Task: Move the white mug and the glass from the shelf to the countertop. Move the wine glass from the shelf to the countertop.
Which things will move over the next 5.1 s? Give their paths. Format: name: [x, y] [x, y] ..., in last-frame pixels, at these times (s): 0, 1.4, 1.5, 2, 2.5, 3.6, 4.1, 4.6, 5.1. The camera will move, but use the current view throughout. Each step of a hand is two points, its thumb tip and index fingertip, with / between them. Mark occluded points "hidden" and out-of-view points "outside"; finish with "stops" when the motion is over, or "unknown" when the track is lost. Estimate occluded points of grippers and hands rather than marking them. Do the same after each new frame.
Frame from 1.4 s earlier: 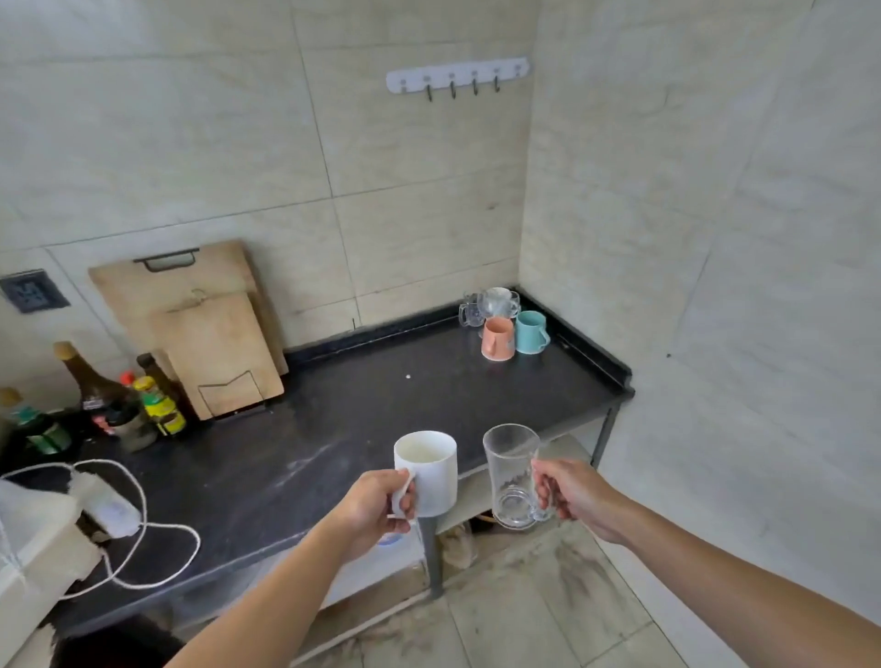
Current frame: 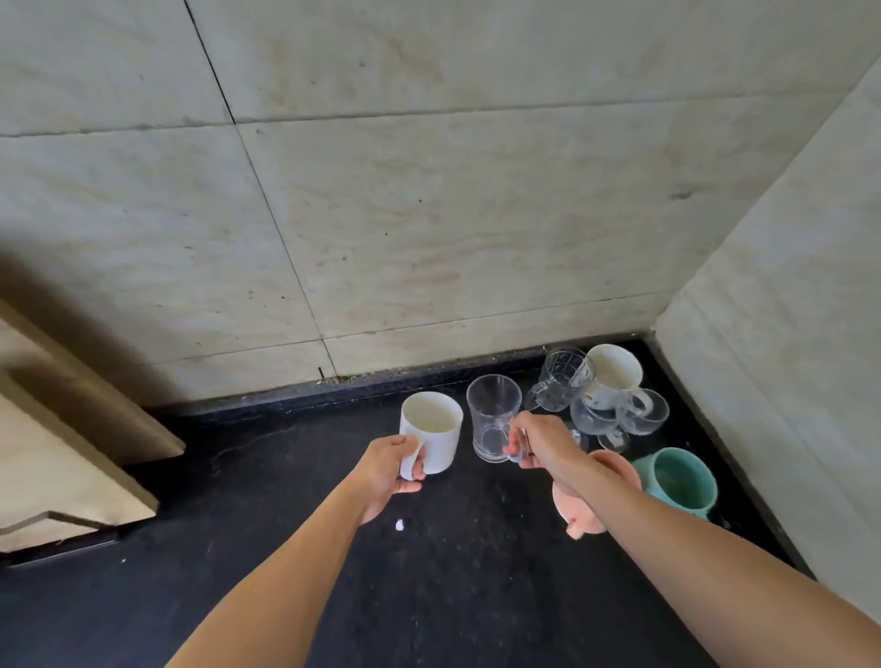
white ceramic mug: [432, 431] [431, 409] stops
clear glass mug: [494, 417] [487, 388] stops
left hand: [413, 441]/[425, 461] outside outside unknown
right hand: [514, 427]/[511, 444] outside outside unknown

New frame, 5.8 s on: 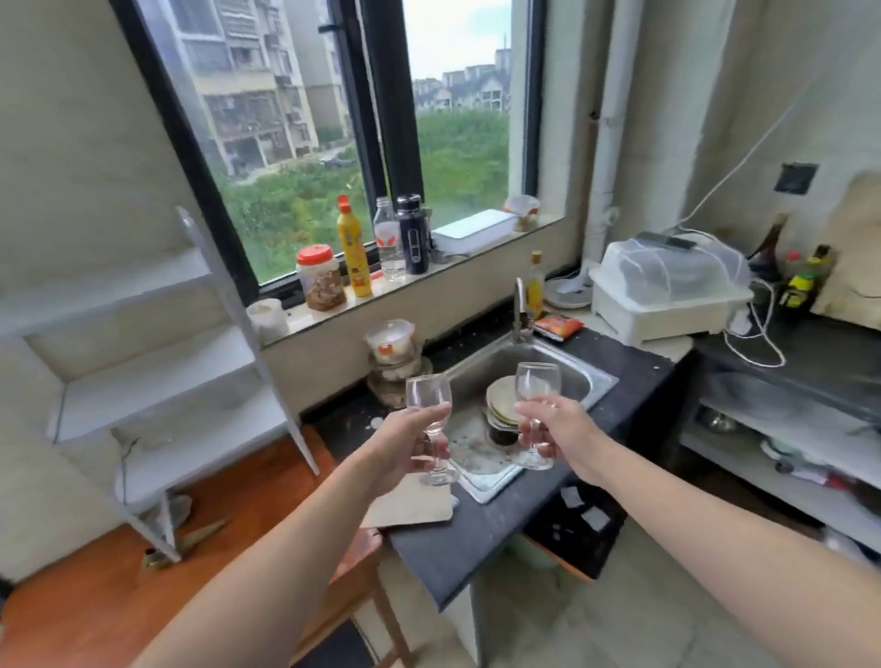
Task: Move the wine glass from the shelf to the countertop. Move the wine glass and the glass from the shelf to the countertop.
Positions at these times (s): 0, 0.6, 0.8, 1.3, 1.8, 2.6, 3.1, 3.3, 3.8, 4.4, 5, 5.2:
small wine glass: [432, 426] outside outside outside outside outside outside stops
small wine glass: [537, 413] outside outside outside outside outside outside stops
left hand: [451, 407]/[446, 419] outside outside outside outside outside outside outside outside outside outside outside
right hand: [513, 410]/[518, 409] outside outside outside outside outside outside outside outside outside [811, 601]/[767, 582] [675, 598]/[635, 579]

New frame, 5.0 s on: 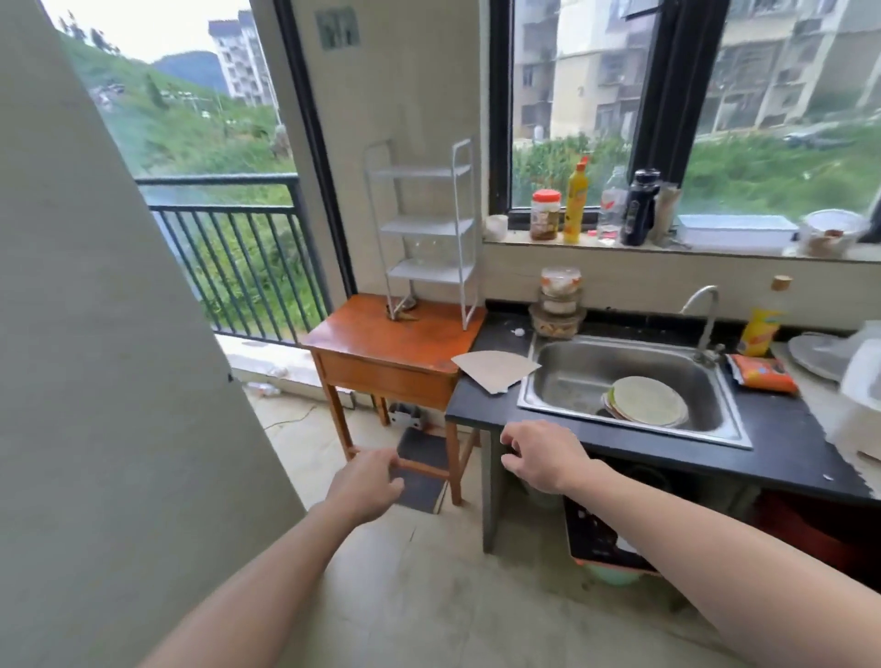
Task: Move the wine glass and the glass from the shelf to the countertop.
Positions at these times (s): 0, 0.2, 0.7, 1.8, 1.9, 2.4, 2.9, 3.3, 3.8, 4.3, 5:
small wine glass: hidden [421, 254] [421, 254] [421, 254] [418, 255] [417, 263] [397, 275] [435, 300] [576, 392] [877, 597] outside
ribbed glass mug: hidden hidden [452, 259] [452, 259] [452, 259] [450, 264] [433, 274] [469, 316] [617, 440] outside hidden
left hand: [404, 474]/[402, 469] [377, 422]/[376, 418] [372, 323]/[372, 323] [410, 255]/[407, 249] [413, 252]/[407, 245] [418, 254]/[416, 249] [401, 263]/[399, 267] [433, 278]/[437, 290] [579, 371]/[581, 383] outside outside
right hand: [500, 451]/[502, 440] [457, 398]/[458, 387] [429, 309]/[430, 300] [436, 256]/[445, 247] [436, 256]/[444, 247] [434, 251]/[440, 258] [434, 259]/[428, 268] [476, 299]/[464, 304] [633, 428]/[609, 435] outside unknown

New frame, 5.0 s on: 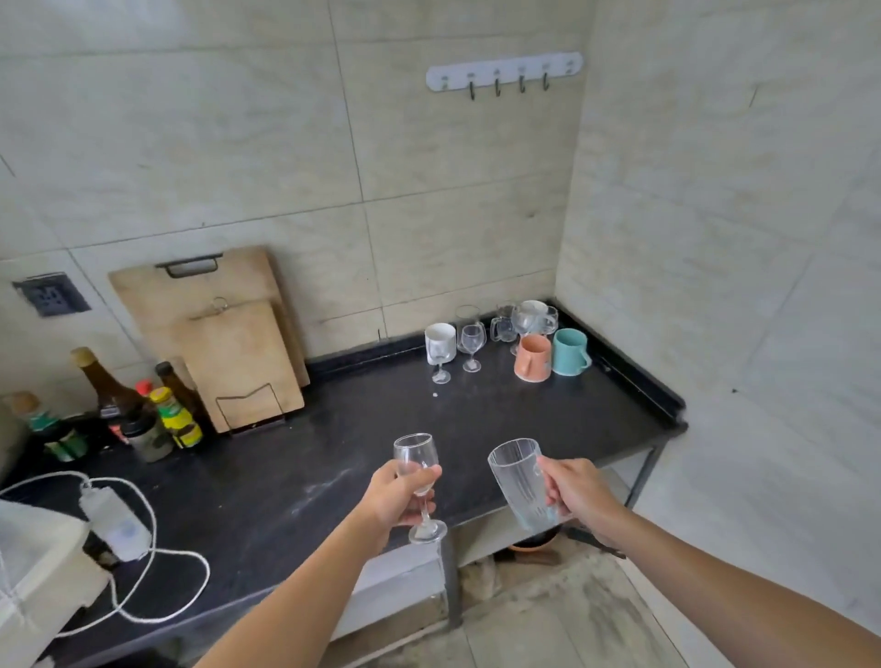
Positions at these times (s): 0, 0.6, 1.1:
small wine glass: [420, 485] [456, 390] [452, 373]
ribbed glass mug: [526, 485] [517, 381] [488, 360]
left hand: [438, 470]/[426, 475] [471, 385]/[456, 383] [465, 377]/[451, 368]
right hand: [538, 461]/[554, 492] [526, 370]/[534, 381] [498, 358]/[502, 367]

